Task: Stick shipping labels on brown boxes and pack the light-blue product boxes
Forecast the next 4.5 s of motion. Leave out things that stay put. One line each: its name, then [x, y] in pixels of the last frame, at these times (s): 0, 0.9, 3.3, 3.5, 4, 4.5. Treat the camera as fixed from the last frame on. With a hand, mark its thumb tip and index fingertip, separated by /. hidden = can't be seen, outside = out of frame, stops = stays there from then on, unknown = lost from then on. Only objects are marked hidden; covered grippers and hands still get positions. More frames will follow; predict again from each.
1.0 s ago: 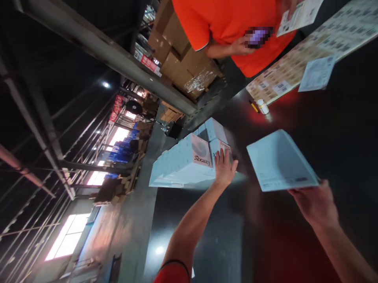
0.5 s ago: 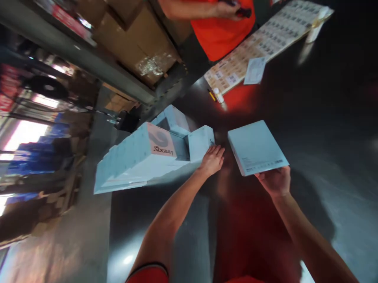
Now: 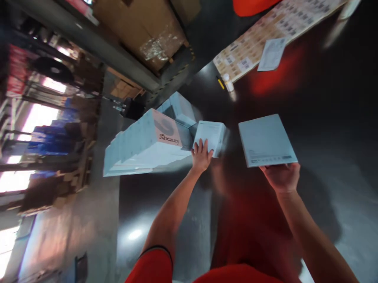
light-blue product box: [267, 141] [254, 141] [168, 114] [176, 119] [193, 132] [210, 144]
light-blue product box: [210, 138] [209, 140] [189, 140] hidden hidden hidden
stacked row of light-blue product boxes: [145, 145] [145, 145] [167, 132] [166, 139] [166, 158] [165, 179]
left hand: [212, 151]/[206, 140] [221, 156]/[208, 143] [120, 170]/[128, 168] unknown
right hand: [292, 157]/[282, 150] [276, 152]/[268, 151] unknown

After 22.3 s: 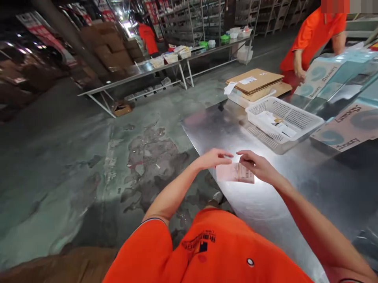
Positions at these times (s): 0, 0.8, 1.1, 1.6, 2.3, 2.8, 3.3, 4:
bundle of white shipping labels: [235, 172] [167, 166] [172, 162] [167, 187] [168, 175] outside outside hidden
left hand: [232, 160]/[232, 157] [165, 169]/[169, 168] [166, 170]/[169, 168] [165, 187]/[167, 181] [165, 177]/[163, 172] outside outside unknown
right hand: [240, 162]/[235, 155] [174, 167]/[178, 169] [174, 167]/[174, 171] [178, 190]/[176, 191] [175, 172]/[175, 170] outside outside unknown

